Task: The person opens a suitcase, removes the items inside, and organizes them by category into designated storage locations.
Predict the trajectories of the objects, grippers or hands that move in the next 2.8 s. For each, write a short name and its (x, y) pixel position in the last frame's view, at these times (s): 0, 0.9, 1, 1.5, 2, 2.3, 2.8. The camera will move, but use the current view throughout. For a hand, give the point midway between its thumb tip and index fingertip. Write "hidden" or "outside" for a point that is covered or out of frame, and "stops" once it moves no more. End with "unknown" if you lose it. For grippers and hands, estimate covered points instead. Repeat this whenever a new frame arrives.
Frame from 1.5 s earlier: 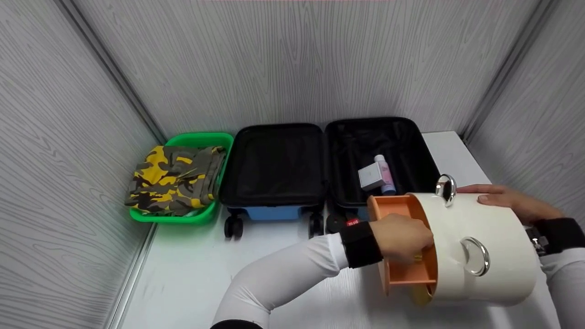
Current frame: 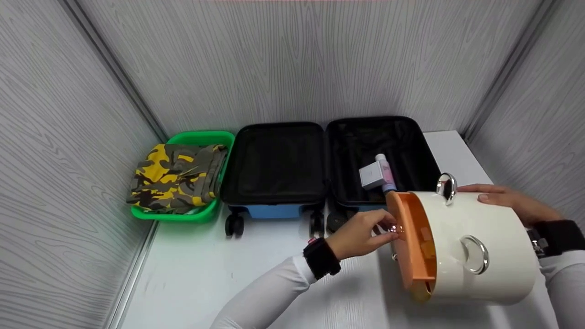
yellow middle drawer: hidden (408, 253) (408, 253) (398, 251) stops
left hand: (393, 227) (403, 241) (402, 243) (376, 246) (362, 235) (362, 186) unknown

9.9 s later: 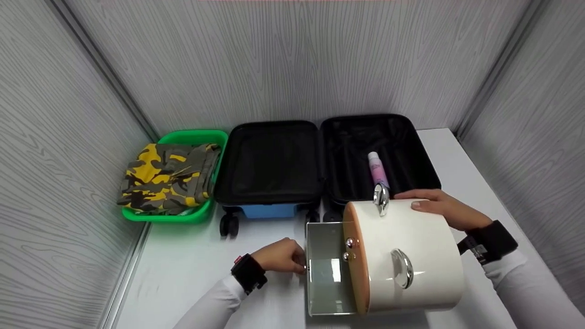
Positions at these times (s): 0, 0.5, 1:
right hand: (400, 197) (402, 173) unknown

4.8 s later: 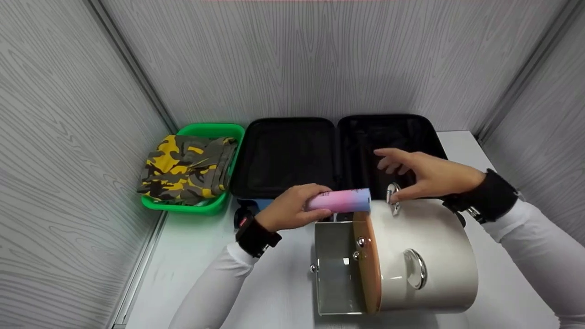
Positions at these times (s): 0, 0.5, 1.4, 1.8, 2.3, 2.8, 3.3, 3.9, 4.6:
cream cosmetic organizer with silver handles: (415, 255) (415, 255) (415, 255) (415, 255) (415, 255) (415, 255) (415, 255) (433, 262) (458, 262)
grey-green bottom drawer: (338, 268) (338, 268) (338, 268) (338, 268) (338, 268) (348, 269) (359, 272) (405, 297) (405, 297)
pink and blue spray bottle: (339, 201) (326, 256) (350, 271) (345, 267) (348, 263) (348, 263) hidden hidden hidden
left hand: (327, 200) (315, 243) (339, 258) (337, 244) (305, 263) (324, 268) (348, 263) (367, 275) (384, 270)
right hand: (378, 173) (402, 211) (402, 211) (403, 210) (405, 216) (407, 216) (406, 216) (413, 214) (428, 208)

